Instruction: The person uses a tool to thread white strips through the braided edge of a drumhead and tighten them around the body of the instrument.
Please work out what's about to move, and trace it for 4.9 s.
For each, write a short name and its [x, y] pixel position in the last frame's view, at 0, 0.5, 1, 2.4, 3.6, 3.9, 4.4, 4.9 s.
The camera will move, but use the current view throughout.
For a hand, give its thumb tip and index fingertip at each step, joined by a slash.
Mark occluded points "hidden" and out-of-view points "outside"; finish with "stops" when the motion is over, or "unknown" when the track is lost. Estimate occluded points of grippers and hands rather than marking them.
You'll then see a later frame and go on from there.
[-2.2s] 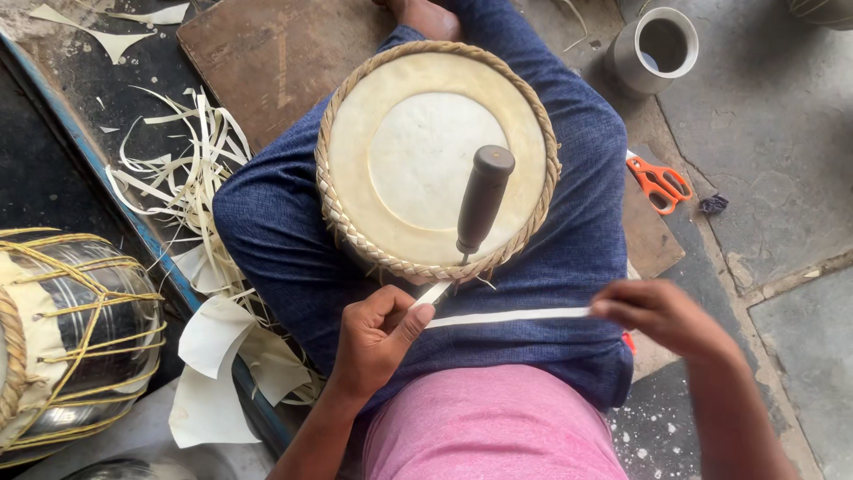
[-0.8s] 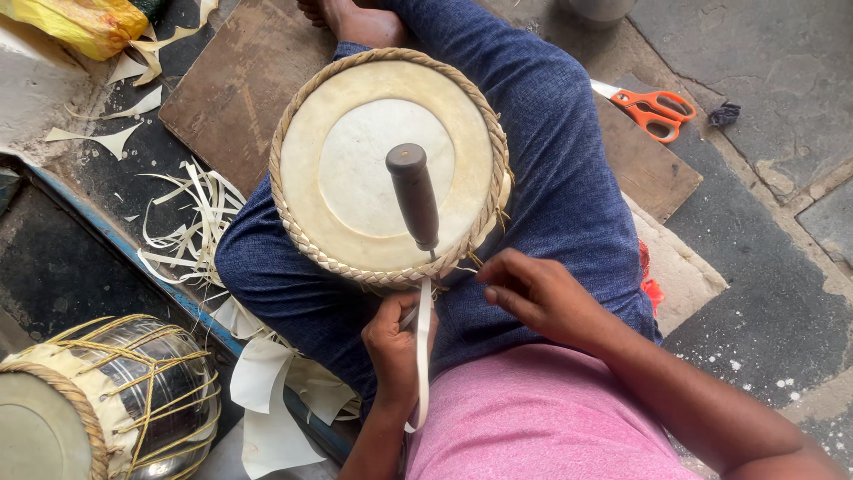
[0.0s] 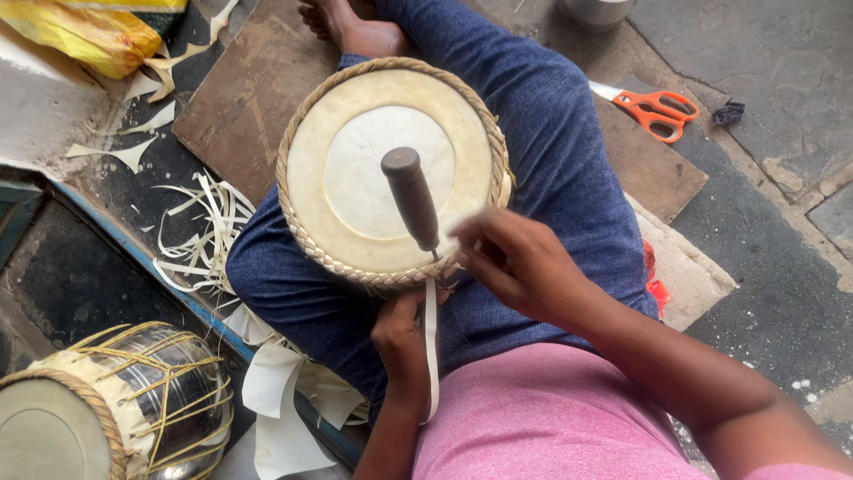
wooden-handled awl: [414, 207] [427, 106] [480, 185] [462, 281] [553, 335] [544, 290] [517, 244] [517, 244]
long white strip: [432, 360] [425, 367] [402, 327] [369, 141] [396, 147] stops
left hand: [434, 302]/[433, 292] [455, 282]/[431, 277] [397, 265]/[398, 244] [386, 108]/[371, 128] [371, 204]/[333, 187] [491, 319]/[477, 286] [603, 444]/[610, 315] [523, 376]/[475, 277]
right hand: [461, 257]/[456, 234] [433, 50]/[396, 69] [469, 227]/[461, 140] [473, 288]/[443, 254] [513, 351]/[479, 325] [518, 349]/[489, 322] [565, 417]/[530, 393] [510, 343]/[480, 310]

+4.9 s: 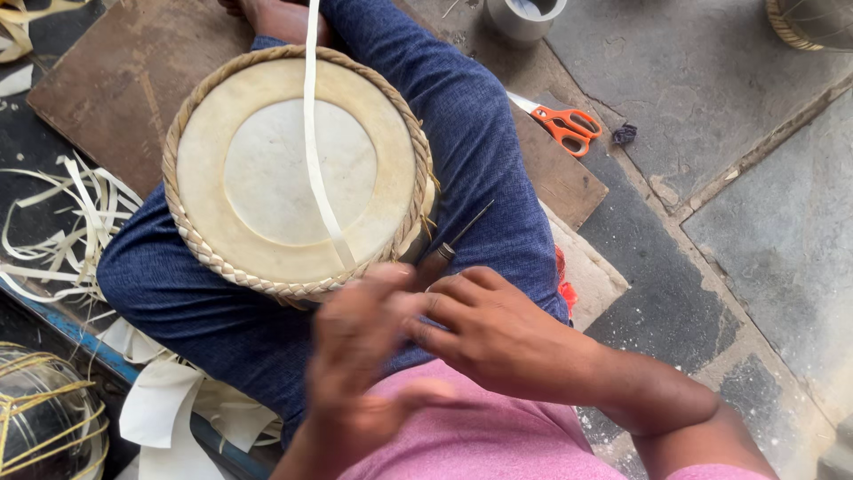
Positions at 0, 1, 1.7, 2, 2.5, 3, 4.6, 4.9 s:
wooden-handled awl: [435, 263] [435, 263] [435, 263] [435, 263] [435, 263] [447, 273] hidden [308, 167]
drum with braided rim: [299, 172] [299, 172] [299, 172] [299, 172] [299, 172] [299, 172] [273, 202] [278, 197]
left hand: [448, 393]/[398, 293] [450, 359]/[409, 291] [439, 346]/[406, 288] [444, 348]/[409, 289] [450, 355]/[417, 295] [372, 345]/[354, 325] [304, 286]/[296, 286] [295, 285]/[286, 288]
right hand: [435, 355]/[405, 323] [361, 341]/[320, 295] [367, 348]/[333, 297] [361, 349]/[331, 301] [370, 335]/[346, 296] [423, 297]/[408, 287] unknown

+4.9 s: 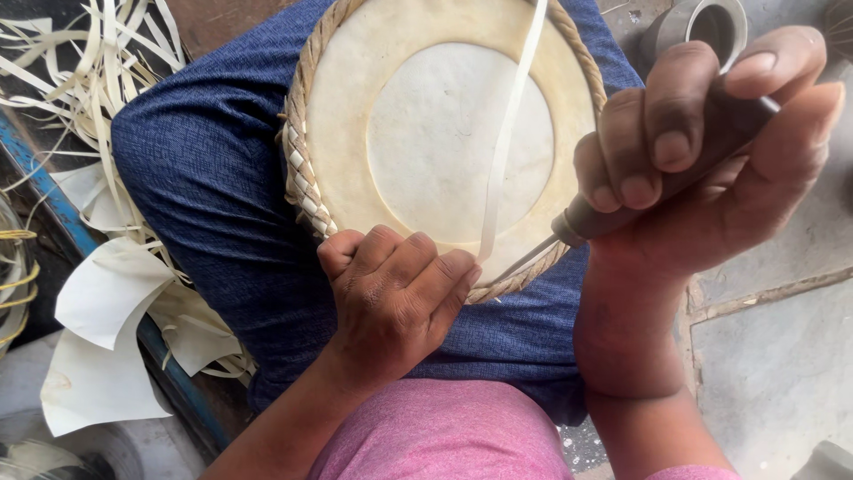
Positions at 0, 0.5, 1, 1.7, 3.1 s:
wooden-handled awl: [653, 173] [512, 196] [535, 236] [571, 201] [571, 201]
drum with braided rim: [450, 140] [448, 125] [444, 130] [451, 110] [509, 103]
left hand: [477, 268]/[466, 266] [435, 224]/[440, 196] [430, 234]/[437, 217] [438, 234]/[447, 206] [111, 34]/[108, 38]
right hand: [844, 102]/[751, 95] [568, 67]/[523, 133] [528, 63]/[519, 55] [437, 328]/[451, 327] [557, 381]/[563, 396]

